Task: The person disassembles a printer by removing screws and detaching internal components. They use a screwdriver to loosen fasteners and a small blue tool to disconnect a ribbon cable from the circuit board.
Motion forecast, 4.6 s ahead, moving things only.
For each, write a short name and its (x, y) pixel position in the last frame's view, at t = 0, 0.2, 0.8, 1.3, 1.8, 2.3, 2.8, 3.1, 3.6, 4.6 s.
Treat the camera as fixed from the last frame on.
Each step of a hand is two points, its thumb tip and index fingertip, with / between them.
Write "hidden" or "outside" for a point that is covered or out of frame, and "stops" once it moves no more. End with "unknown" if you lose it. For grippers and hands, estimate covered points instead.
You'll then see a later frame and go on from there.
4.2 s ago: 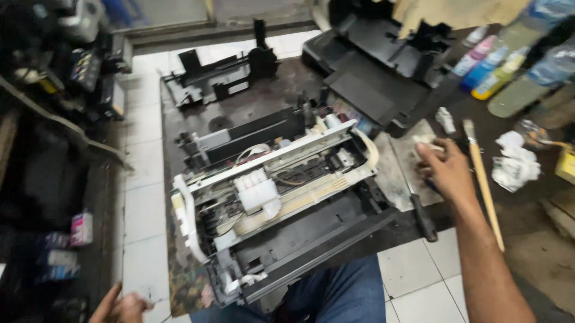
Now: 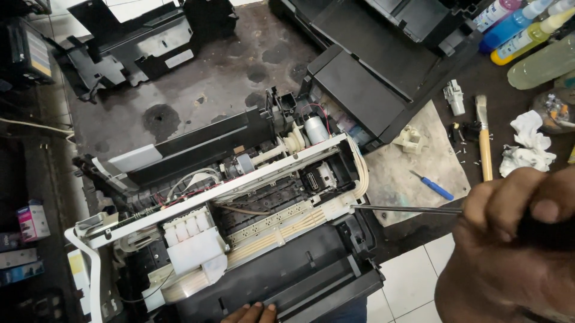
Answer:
long black-handled screwdriver: (467, 213) (450, 229) (450, 215) (457, 212) (454, 223) (466, 295) (441, 186) (435, 191) (455, 198) outside
left hand: (280, 315)/(272, 305) (282, 317)/(275, 301) (287, 320)/(276, 296) outside/(279, 298) outside/(282, 315) (366, 258)/(390, 208) (430, 237)/(399, 219) (386, 225)/(379, 212) (287, 202)/(312, 188) (349, 224)/(362, 196)
right hand: outside/(550, 218) (557, 318)/(529, 269) outside/(531, 192) outside (536, 193)/(543, 157) outside/(552, 220) (406, 209)/(429, 196) (416, 213)/(403, 200) (392, 219)/(406, 193) (504, 237)/(543, 176)

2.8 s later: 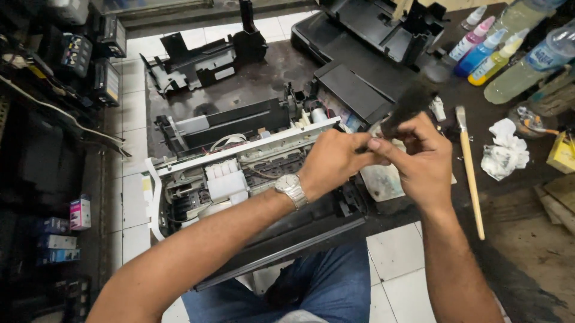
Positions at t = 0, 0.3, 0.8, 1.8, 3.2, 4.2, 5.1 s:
long black-handled screwdriver: (394, 124) (386, 121) (399, 125) (450, 97) (348, 105) (331, 117) (335, 124)
left hand: (388, 157)/(370, 155) (362, 161)/(360, 158) (290, 113)/(306, 110) (336, 163)/(346, 144) (323, 160)/(321, 159) (314, 160)/(333, 144) (342, 155)/(326, 153)
right hand: (373, 142)/(387, 133) (376, 137)/(368, 131) (362, 146)/(369, 127) (405, 113)/(417, 76) (338, 116)/(375, 57) (351, 104)/(354, 79) (352, 90)/(348, 60)

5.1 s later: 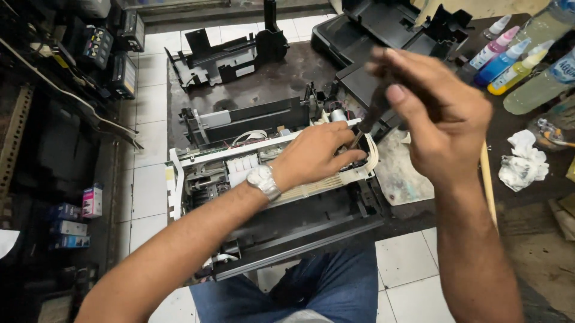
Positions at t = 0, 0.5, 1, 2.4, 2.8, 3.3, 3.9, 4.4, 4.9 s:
long black-handled screwdriver: (370, 121) (369, 114) (372, 112) (393, 104) (377, 130) (225, 147) (149, 162) (162, 160) (155, 175)
white print head carriage: (243, 170) (243, 170) (243, 170) (247, 176) (279, 167) (278, 162) stops
left hand: (365, 154)/(347, 152) (357, 158)/(340, 152) (347, 163)/(337, 156) (208, 187)/(215, 196) (260, 173)/(240, 173) (180, 196)/(200, 182) (191, 202)/(201, 198) (188, 209)/(203, 199) (178, 216)/(194, 199)
right hand: (390, 88)/(390, 58) (342, 138)/(350, 133) (344, 141)/(346, 122) (381, 112)/(383, 108) (377, 111)/(376, 85) (193, 116)/(192, 77) (142, 170)/(137, 131) (136, 187)/(134, 134) (132, 165)/(107, 135)

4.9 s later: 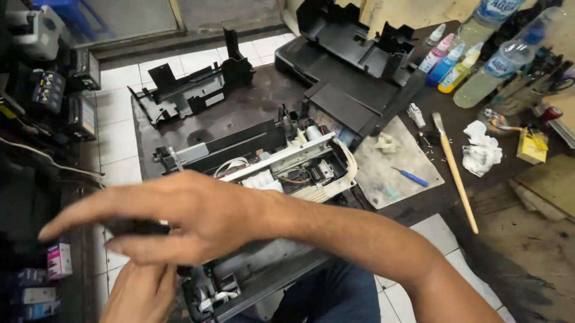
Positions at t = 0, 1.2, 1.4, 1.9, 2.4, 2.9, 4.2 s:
long black-handled screwdriver: (144, 228) (113, 225) (141, 206) (140, 211) (168, 189) (266, 120) (484, 249)
left hand: (167, 262)/(182, 239) (193, 234)/(181, 238) (191, 228)/(177, 217) (187, 240)/(184, 251) (171, 237)/(174, 230) (218, 207)/(217, 210) (434, 143)/(436, 147)
right hand: (117, 222)/(88, 196) (116, 203)/(56, 158) (135, 247)/(123, 200) (138, 239)/(118, 229) (168, 224)/(153, 214) (241, 160)/(227, 138) (478, 264)/(475, 263)

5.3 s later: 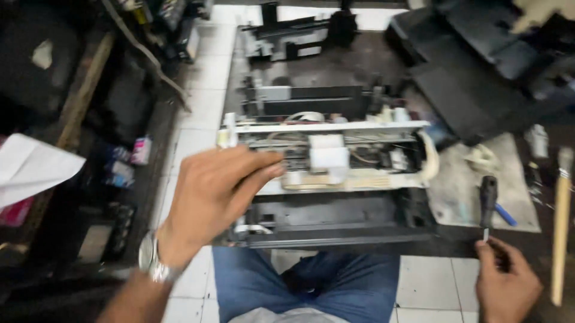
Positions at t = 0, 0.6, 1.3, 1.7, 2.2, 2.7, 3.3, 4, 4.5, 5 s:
long black-handled screwdriver: (486, 224) (476, 199) (460, 181) stops
white flat ribbon cable: (231, 133) (231, 133) (231, 133) (231, 133) (231, 133) (231, 133) (231, 133) (219, 156) (222, 141) (189, 160)
left hand: (281, 171)/(279, 161) (246, 195)/(246, 188) (267, 200)/(275, 179) (276, 190)/(278, 176) (264, 189)/(279, 181) (252, 180)/(257, 156) (222, 159)/(218, 175) (206, 153)/(223, 168) (228, 143)/(215, 127) (207, 169)/(200, 168)
right hand: (484, 243)/(492, 238) (490, 220)/(499, 218) (378, 197)/(381, 171) (371, 194)/(365, 168) (370, 193)/(366, 171) (367, 196)/(362, 167) (367, 136)/(365, 120) stops

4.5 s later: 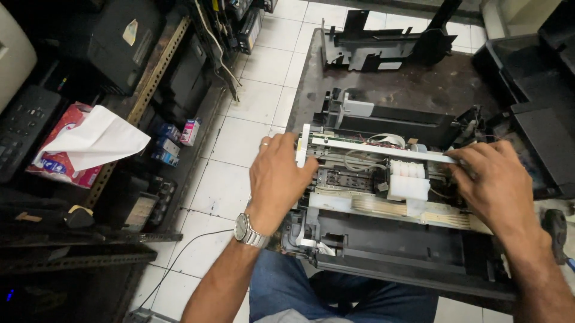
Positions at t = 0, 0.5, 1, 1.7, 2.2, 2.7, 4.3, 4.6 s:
small blue tool: (571, 263) (571, 263) (571, 263) (571, 263) (571, 263) (571, 263) outside (514, 242)
white flat ribbon cable: (303, 151) (277, 169) (295, 232) (285, 247) (296, 242) stops
left hand: (310, 155)/(296, 135) (292, 181)/(285, 178) (279, 234)/(300, 237) (284, 175)/(286, 168) (281, 172)/(291, 166) (289, 185)/(303, 170) (290, 179)/(294, 167) (293, 186)/(301, 172)
right hand: (450, 167)/(451, 155) (452, 168)/(454, 153) (421, 190)/(416, 169) (289, 239)/(288, 230) (319, 233)/(317, 234) (387, 259)/(384, 265) (572, 275)/outside unknown

